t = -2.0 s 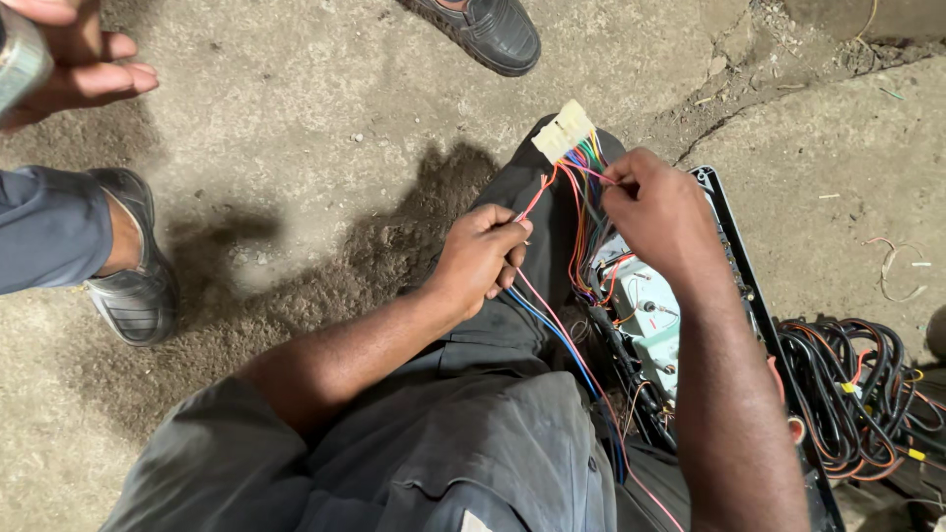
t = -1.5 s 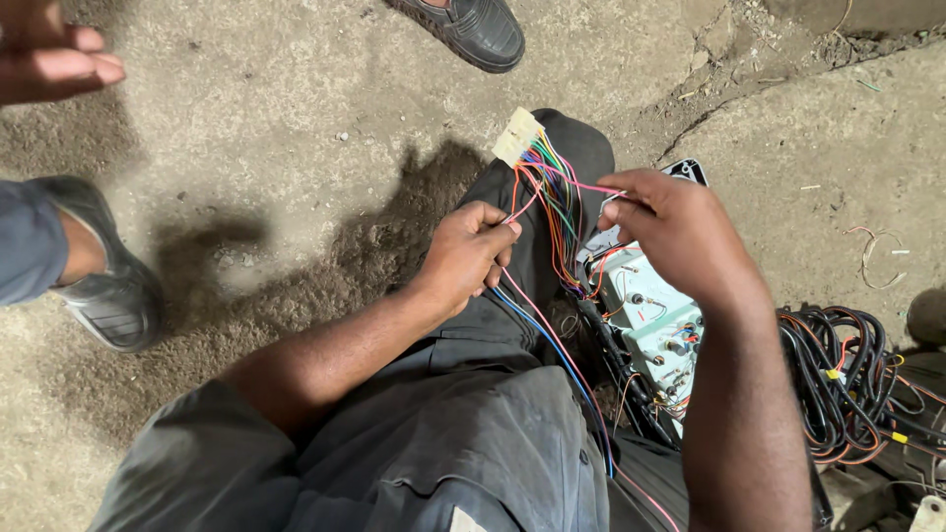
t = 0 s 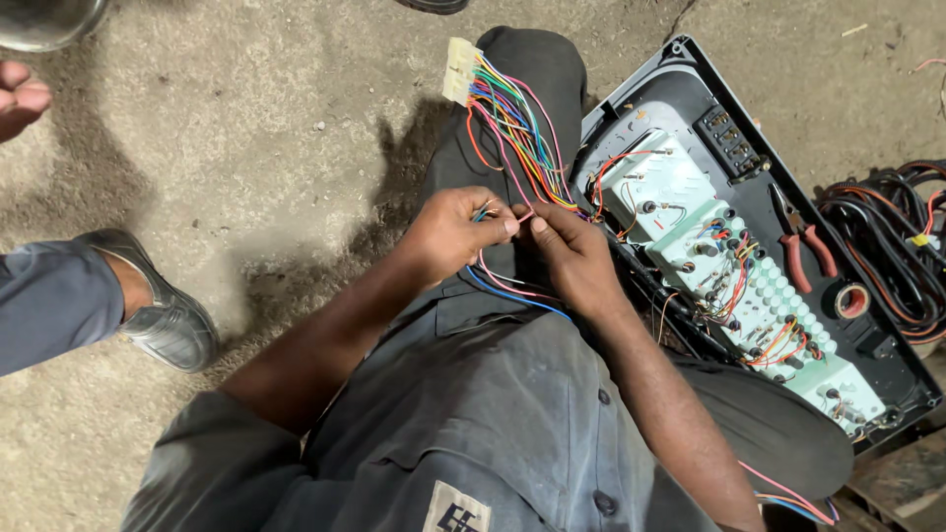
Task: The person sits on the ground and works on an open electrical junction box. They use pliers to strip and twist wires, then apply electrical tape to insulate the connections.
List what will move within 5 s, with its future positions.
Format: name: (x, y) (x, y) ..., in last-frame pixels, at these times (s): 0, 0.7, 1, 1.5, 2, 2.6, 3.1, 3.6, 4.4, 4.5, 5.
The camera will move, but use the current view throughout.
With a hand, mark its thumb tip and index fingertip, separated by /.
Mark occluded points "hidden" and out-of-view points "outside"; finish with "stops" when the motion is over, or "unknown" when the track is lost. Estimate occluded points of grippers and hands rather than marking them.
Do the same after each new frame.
left hand: (512, 227)/(507, 229) (516, 219)/(525, 210) (517, 214)/(526, 211) (517, 213)/(526, 210) (516, 209)/(525, 209) (517, 205)/(527, 204) (515, 208)/(522, 203) (512, 204)/(522, 195) stops
right hand: (533, 222)/(520, 209) (537, 215)/(531, 222) (543, 205)/(530, 231) (539, 219)/(544, 207) (547, 220)/(551, 200) (546, 208)/(538, 210) (542, 208)/(532, 223) (536, 205)/(531, 218) (531, 227)/(548, 194) (535, 220)/(548, 202) (531, 223)/(540, 206)

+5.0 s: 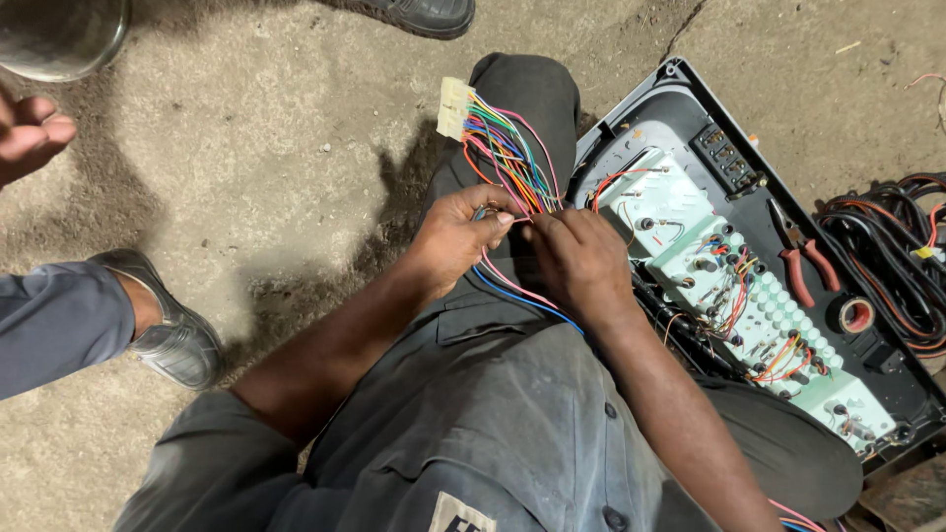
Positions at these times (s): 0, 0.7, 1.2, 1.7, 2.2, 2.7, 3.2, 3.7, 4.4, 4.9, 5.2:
left hand: (512, 217)/(520, 211) (512, 217)/(520, 209) (513, 214)/(525, 196) (512, 213)/(525, 187) (512, 209)/(514, 178) (491, 235)/(490, 235) (493, 255)/(495, 247) (494, 237)/(493, 235) (535, 254)/(534, 241) (520, 233)/(529, 213) (521, 224)/(524, 216)
right hand: (532, 239)/(540, 222) (535, 222)/(544, 217) (533, 232)/(539, 217) (529, 230)/(535, 226) (556, 193)/(522, 208) (530, 200)/(530, 204) (544, 251)/(536, 238) (550, 242)/(549, 242) (548, 243)/(548, 230) (557, 189)/(556, 169) (547, 211)/(540, 204)

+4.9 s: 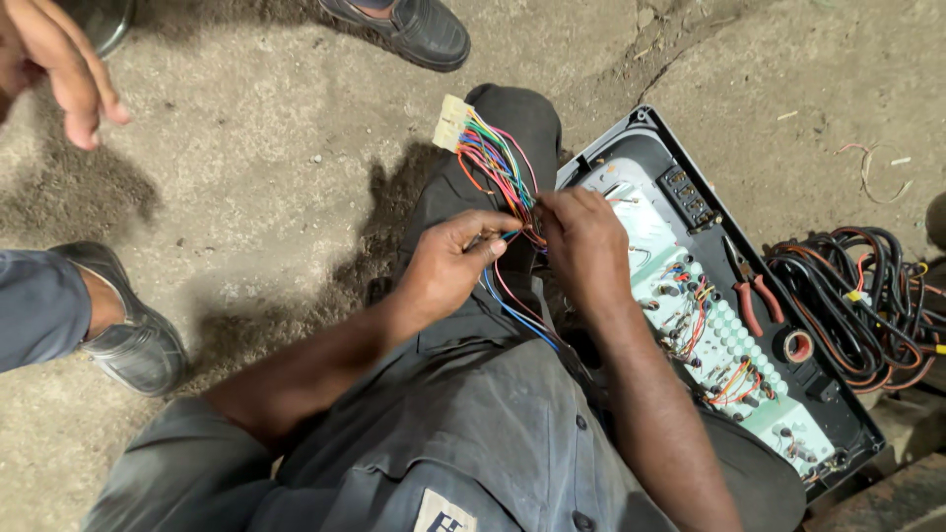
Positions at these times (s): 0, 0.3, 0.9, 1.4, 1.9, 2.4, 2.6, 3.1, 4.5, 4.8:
left hand: (504, 247)/(512, 229) (505, 239)/(507, 232) (500, 224)/(507, 217) stops
right hand: (540, 208)/(540, 190) (529, 229)/(522, 222) (520, 233)/(513, 233) (534, 219)/(538, 214) (519, 219)/(507, 232) (521, 236)/(526, 222) (515, 236)/(511, 229) (522, 232)/(527, 232) (516, 233)/(524, 221) (523, 229)/(513, 243)

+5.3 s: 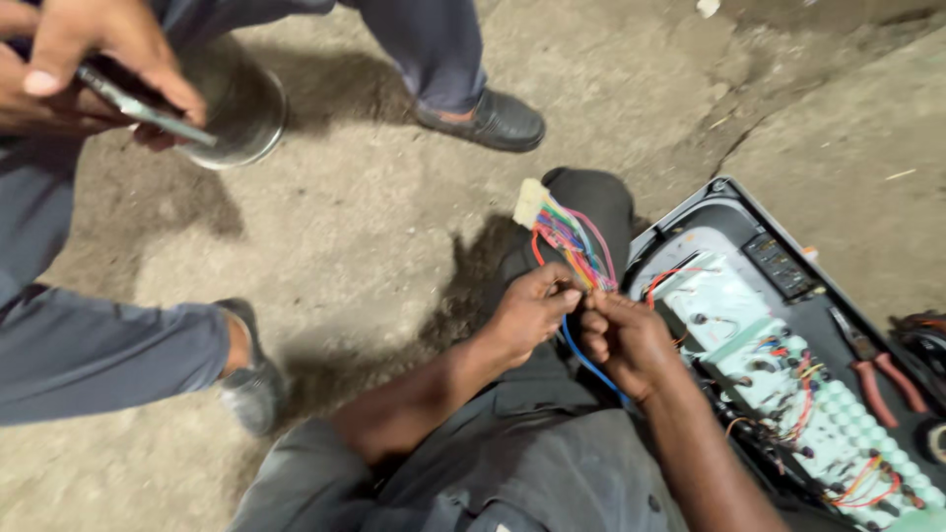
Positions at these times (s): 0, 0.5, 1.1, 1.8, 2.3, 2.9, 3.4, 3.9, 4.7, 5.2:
left hand: (578, 292)/(580, 290) (576, 296)/(580, 292) (577, 297)/(580, 292) (576, 299)/(580, 292) (578, 297)/(583, 291) (575, 298)/(581, 293) (579, 296)/(585, 292) (580, 301)/(585, 287) (541, 307)/(546, 305) (578, 286)/(578, 278)
right hand: (597, 296)/(592, 297) (592, 301)/(591, 299) (590, 308)/(600, 305) (597, 312)/(603, 302) (590, 319)/(595, 305) (598, 304)/(591, 309) (594, 298)/(587, 313) (602, 297)/(581, 296) (575, 268)/(576, 261) (593, 289)/(582, 284)

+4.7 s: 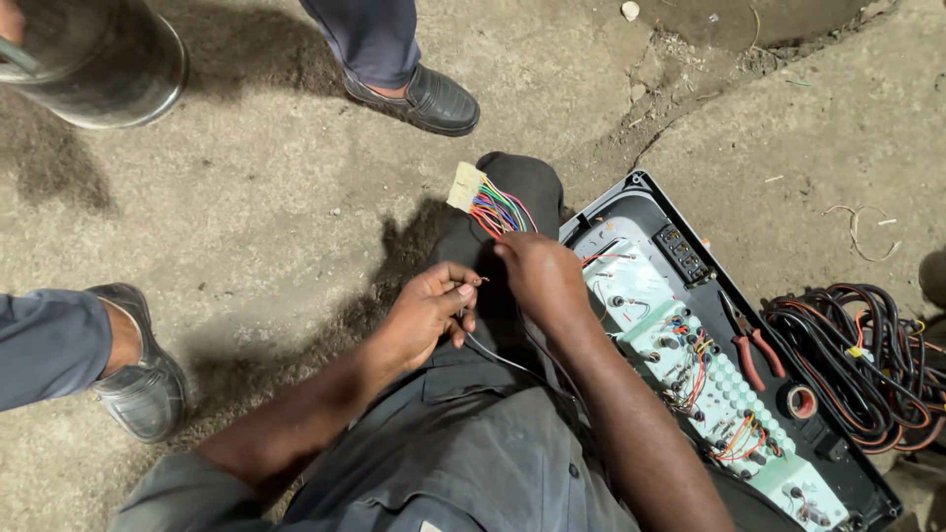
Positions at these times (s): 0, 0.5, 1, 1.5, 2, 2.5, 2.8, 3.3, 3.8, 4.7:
multicoloured wire harness with cream connector: (497, 210) (504, 217) (508, 218) (511, 217) (509, 225) stops
left hand: (470, 288)/(476, 286) (506, 267)/(506, 260) (505, 266)/(511, 262) (512, 265)/(518, 264) (515, 274)/(520, 272) stops
right hand: (503, 249)/(505, 243) (520, 270)/(510, 266) (516, 277)/(508, 272) (519, 275)/(515, 273) (530, 277)/(518, 282) (526, 280)/(529, 277) (531, 272)/(519, 285) (522, 272)/(517, 268) (516, 284)/(523, 277) (524, 275)/(514, 281)

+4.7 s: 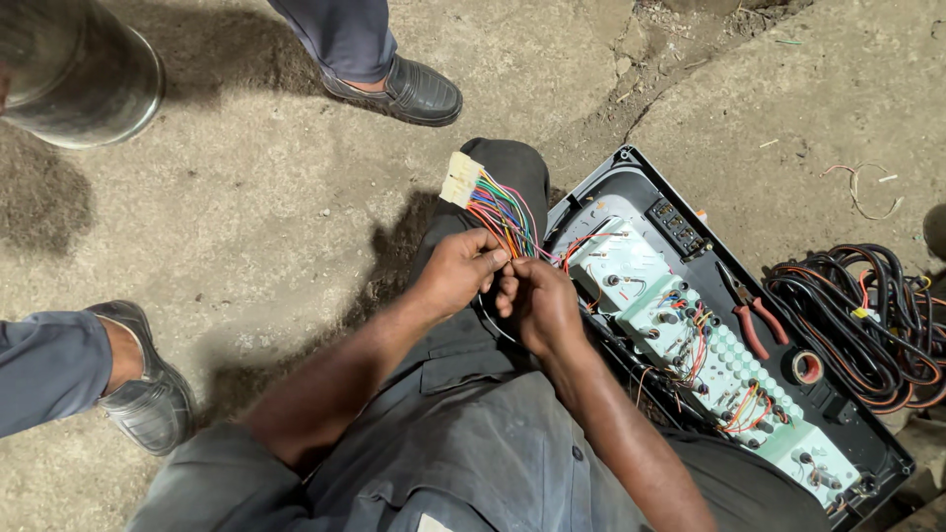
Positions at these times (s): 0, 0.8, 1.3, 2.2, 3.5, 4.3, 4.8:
multicoloured wire harness with cream connector: (497, 211) (498, 211) (498, 212) (499, 211) (481, 208) (516, 232) (508, 220)
left hand: (505, 253)/(508, 260) (507, 248)/(509, 259) (505, 249)/(508, 258) (508, 249)/(510, 259) (472, 189)/(466, 204) (497, 234)/(503, 241) (496, 236)/(498, 241)
right hand: (517, 260)/(507, 267) (515, 268)/(509, 270) (514, 265)/(507, 276) (510, 268)/(513, 268) outside (590, 472)/(609, 457) outside

